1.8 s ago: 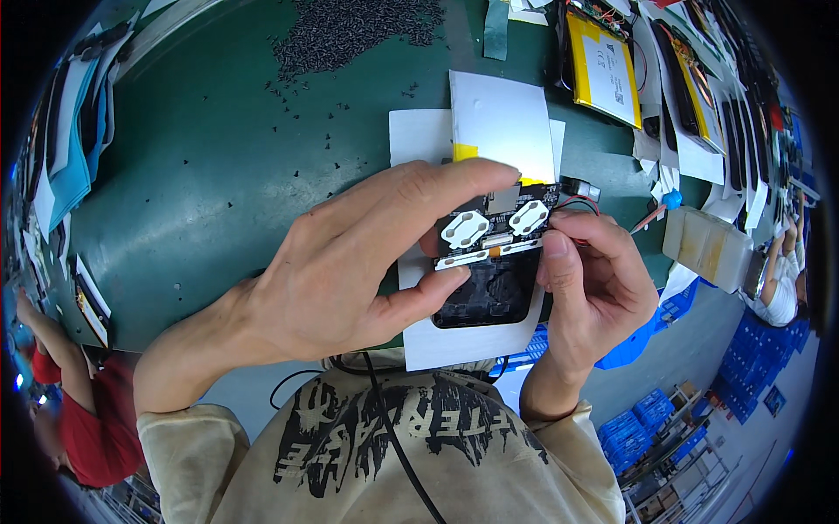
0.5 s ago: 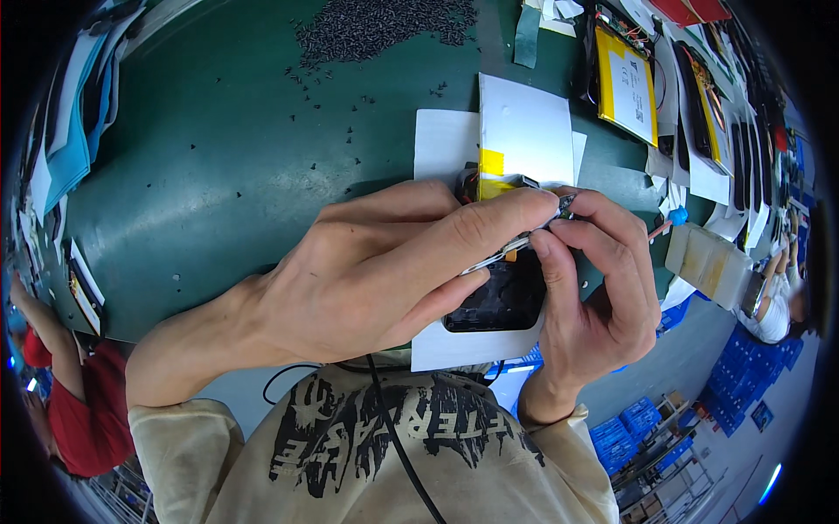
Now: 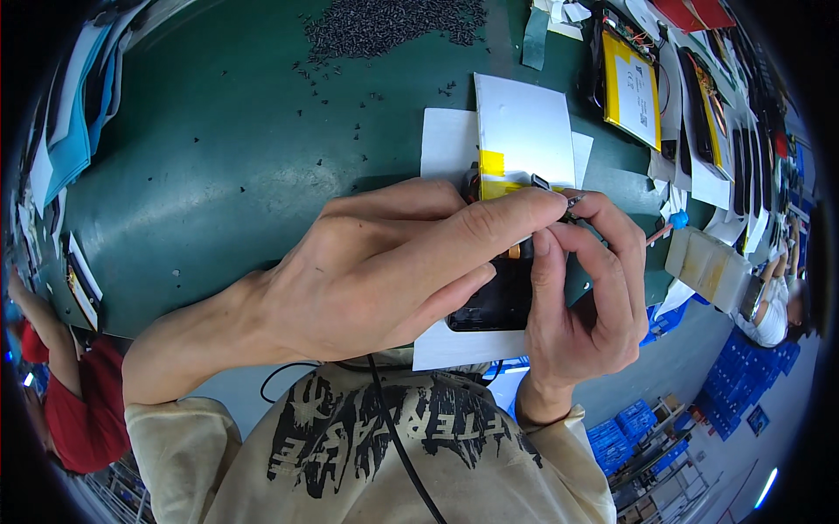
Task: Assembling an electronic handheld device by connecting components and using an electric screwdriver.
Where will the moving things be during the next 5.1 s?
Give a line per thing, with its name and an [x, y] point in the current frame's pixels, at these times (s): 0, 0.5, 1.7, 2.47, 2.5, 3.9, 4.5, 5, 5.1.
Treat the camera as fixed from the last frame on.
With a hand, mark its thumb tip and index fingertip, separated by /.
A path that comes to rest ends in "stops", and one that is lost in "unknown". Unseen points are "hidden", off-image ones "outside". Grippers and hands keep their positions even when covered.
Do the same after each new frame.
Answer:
left hand: [464, 269]/[528, 198] [473, 270]/[534, 194] [474, 277]/[537, 189] [472, 271]/[555, 221] [472, 271]/[555, 223] [473, 274]/[545, 209] [466, 275]/[546, 215] stops
right hand: [534, 235]/[558, 224] [551, 228]/[571, 220] [551, 244]/[567, 228] [542, 239]/[568, 240] [542, 240]/[569, 244] [540, 251]/[562, 239] [543, 244]/[565, 231] stops

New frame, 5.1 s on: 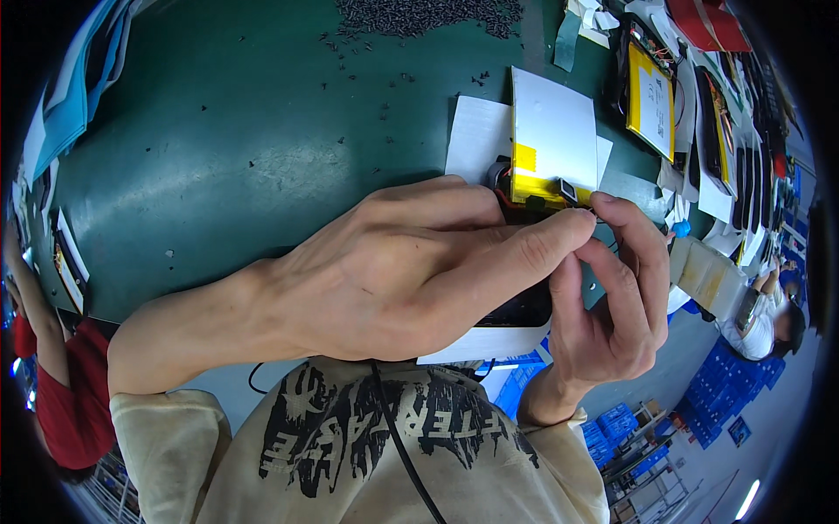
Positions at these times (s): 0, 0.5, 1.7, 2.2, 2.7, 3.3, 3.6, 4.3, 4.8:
left hand: [479, 271]/[567, 214] [487, 274]/[575, 205] [477, 267]/[556, 222] [479, 273]/[561, 226] [481, 270]/[565, 213] [486, 270]/[563, 226] [486, 269]/[567, 207] [469, 273]/[548, 257] [477, 273]/[544, 244]
right hand: [551, 242]/[577, 230] [551, 247]/[578, 232] [554, 248]/[572, 239] [562, 243]/[585, 238] [551, 253]/[578, 240] [556, 239]/[576, 240] [566, 235]/[586, 242] [557, 242]/[584, 241] [537, 256]/[570, 237]

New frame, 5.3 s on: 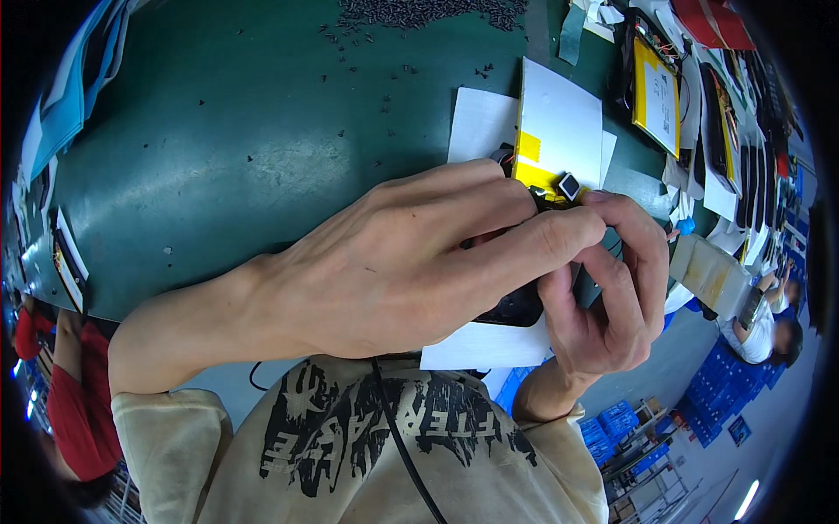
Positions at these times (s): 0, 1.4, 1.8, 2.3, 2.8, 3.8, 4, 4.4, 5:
black circuit board: hidden [560, 247] [560, 227] [527, 244] [530, 238] [534, 246] [534, 241] [537, 243] [533, 248]
small white button dome sticker: hidden hidden [612, 236] hidden hidden hidden hidden [668, 142] [651, 143]
left hand: [486, 260]/[578, 222] [499, 267]/[581, 208] [503, 253]/[587, 182] [483, 262]/[556, 201] [480, 261]/[552, 197] [483, 261]/[559, 203] [491, 264]/[563, 199] [493, 270]/[564, 203] [487, 273]/[561, 206]
right hand: [545, 244]/[571, 235] [561, 245]/[584, 241] [602, 243]/[616, 240] unknown

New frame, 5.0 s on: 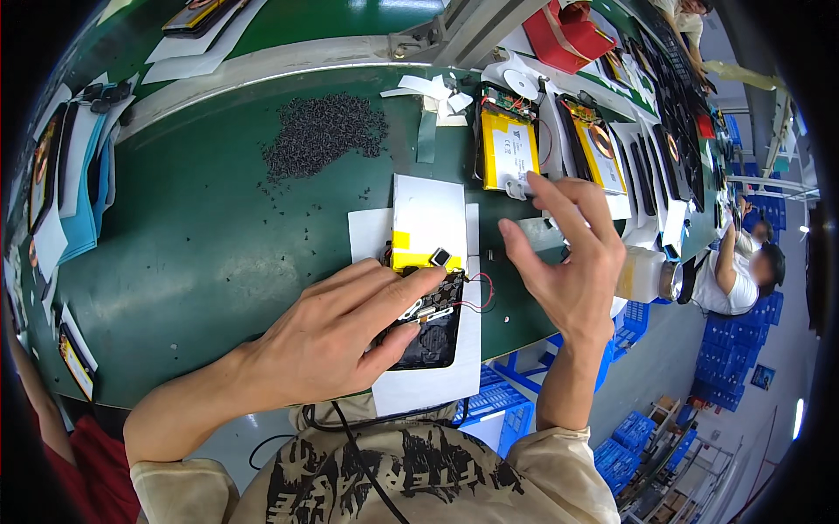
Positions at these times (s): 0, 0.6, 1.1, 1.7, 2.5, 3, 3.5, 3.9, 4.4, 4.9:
black circuit board: [430, 303] [436, 298] [449, 290] hidden hidden hidden hidden hidden hidden hidden
left hand: [405, 329]/[438, 267] [411, 329]/[448, 256] [409, 340]/[442, 261] [417, 313]/[422, 268] [430, 310]/[426, 287] [442, 312]/[442, 275] [440, 311]/[444, 271] [437, 314]/[441, 274] [438, 317]/[447, 278] [406, 336]/[439, 259]
right hand: [516, 227]/[529, 187] [444, 324]/[447, 298] [431, 326]/[436, 298] [442, 318]/[444, 293] [448, 313]/[448, 291] [427, 294]/[434, 286] [422, 301]/[427, 286] [420, 298]/[428, 281] [452, 303]/[453, 288] [440, 314]/[438, 296]

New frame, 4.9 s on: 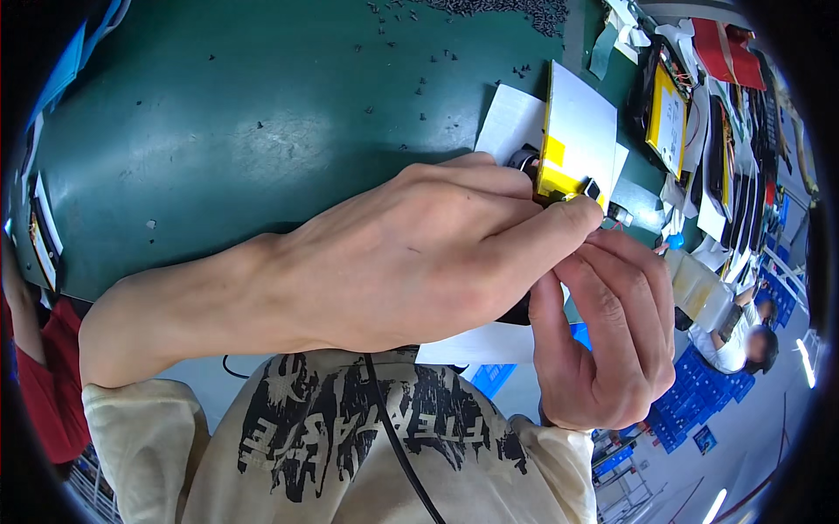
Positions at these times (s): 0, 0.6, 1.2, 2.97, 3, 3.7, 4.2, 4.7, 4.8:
left hand: [488, 278]/[589, 206] [506, 279]/[585, 209] [524, 260]/[540, 224] [522, 275]/[549, 223] [520, 273]/[546, 224] [529, 274]/[557, 213] [540, 286]/[553, 248] [518, 275]/[569, 260] [520, 281]/[571, 264]
right hand: [545, 267]/[566, 249] [546, 278]/[569, 250] [543, 278]/[569, 250] [541, 253]/[577, 263] [544, 251]/[581, 262] [550, 268]/[577, 253] [558, 262]/[586, 247] stops

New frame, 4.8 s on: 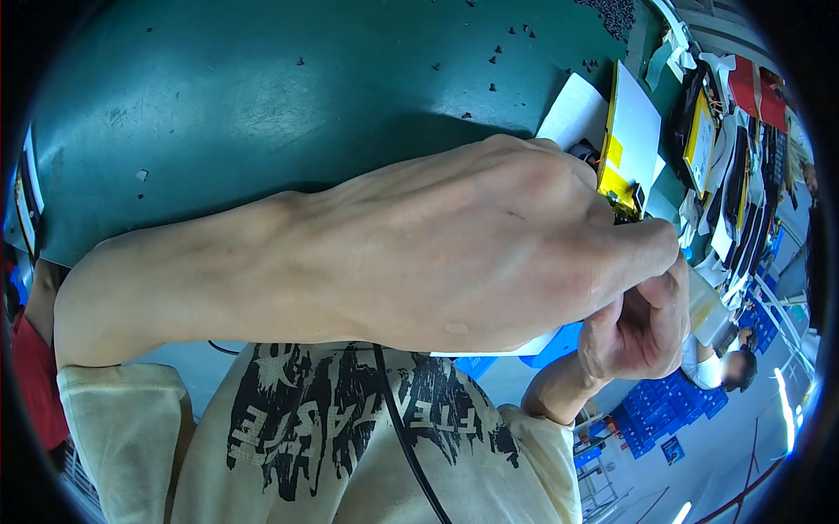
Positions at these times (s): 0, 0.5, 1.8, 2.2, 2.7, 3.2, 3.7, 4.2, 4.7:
small white button dome sticker: hidden hidden [694, 271] [710, 183] [691, 186] [689, 184] [693, 185] hidden hidden
left hand: [550, 273]/[610, 263] [549, 249]/[587, 253] [533, 272]/[645, 210] [532, 272]/[652, 217] [524, 272]/[643, 211] [521, 273]/[640, 212] [527, 271]/[644, 209] [527, 267]/[644, 212] [536, 243]/[647, 198]
right hand: [584, 257]/[613, 250] [587, 266]/[623, 262] [710, 284]/[709, 274] [711, 204]/[722, 198] [690, 208]/[705, 194] [687, 209]/[696, 188] [674, 206]/[700, 182] [670, 253]/[692, 242] [616, 273]/[659, 248]

